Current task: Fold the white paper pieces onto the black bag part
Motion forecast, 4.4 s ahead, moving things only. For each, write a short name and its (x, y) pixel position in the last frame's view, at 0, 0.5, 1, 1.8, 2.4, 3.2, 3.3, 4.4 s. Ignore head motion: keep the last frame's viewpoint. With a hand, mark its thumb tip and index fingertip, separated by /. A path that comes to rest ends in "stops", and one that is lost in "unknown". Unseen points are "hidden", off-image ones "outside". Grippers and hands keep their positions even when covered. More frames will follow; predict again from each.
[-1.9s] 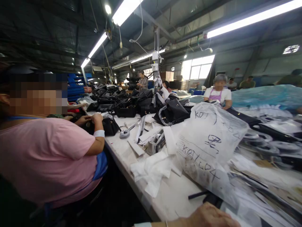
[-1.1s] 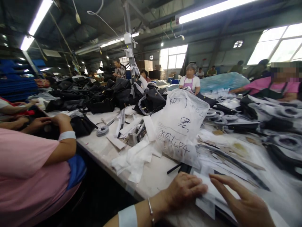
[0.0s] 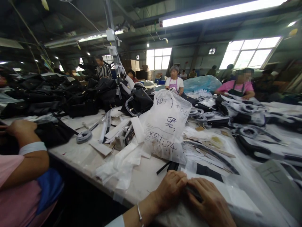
black bag part covered with white paper: (212, 190) (202, 174) (206, 182) (210, 189) (215, 191) stops
thin translucent white paper strip: hidden hidden hidden (178, 190) (184, 194) (180, 223) (181, 225) (195, 178)
left hand: (187, 187)/(189, 181) (185, 185)/(186, 181) (188, 189)/(189, 183) (187, 187)/(190, 183) (186, 190)/(191, 186) (188, 185)/(191, 185) (189, 185)/(192, 186) (188, 180)/(189, 185)

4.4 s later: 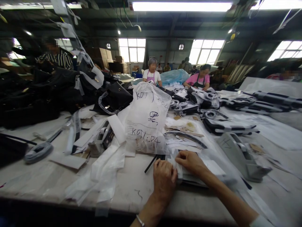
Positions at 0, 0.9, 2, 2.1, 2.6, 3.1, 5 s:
thin translucent white paper strip: (177, 164) (183, 204) (186, 176) (187, 177) (186, 204) (178, 165) (175, 163)
left hand: (172, 168)/(173, 172) (171, 174)/(174, 175) (181, 189)/(182, 177) (182, 187)/(181, 178) (175, 178)/(179, 176) (181, 179)/(178, 179) (180, 180)/(182, 170)
right hand: (177, 159)/(178, 162) (193, 222)/(190, 224) (189, 170)/(186, 172) (191, 174)/(189, 176) (196, 218)/(195, 222) (180, 158)/(181, 161) unknown

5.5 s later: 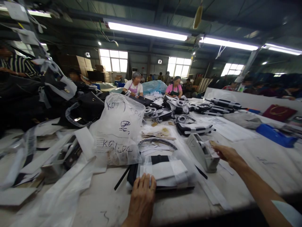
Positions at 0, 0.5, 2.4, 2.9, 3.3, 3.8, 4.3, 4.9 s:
thin translucent white paper strip: (148, 172) (148, 173) (147, 165) (148, 169) (150, 177) (149, 179) (148, 172) (147, 165)
left hand: (150, 188)/(153, 177) (151, 187)/(153, 178) (155, 185)/(155, 178) (157, 190)/(154, 179) (151, 177)/(151, 171) (149, 171)/(148, 162) (164, 175)/(161, 160) (174, 184)/(171, 165)
right hand: (212, 147)/(214, 150) (221, 170)/(226, 174) (141, 181)/(131, 169) unknown

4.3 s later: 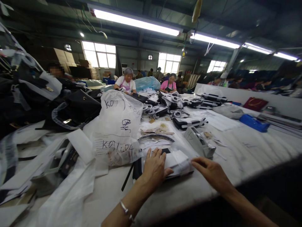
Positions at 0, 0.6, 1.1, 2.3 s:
thin translucent white paper strip: (153, 169) (151, 162) stops
left hand: (170, 169)/(165, 155) (179, 176)/(174, 159) (179, 173)/(175, 158) (189, 160)/(187, 160)
right hand: (191, 163)/(190, 164) (183, 157)/(181, 151) (182, 156)/(181, 155) (181, 148)/(185, 152)

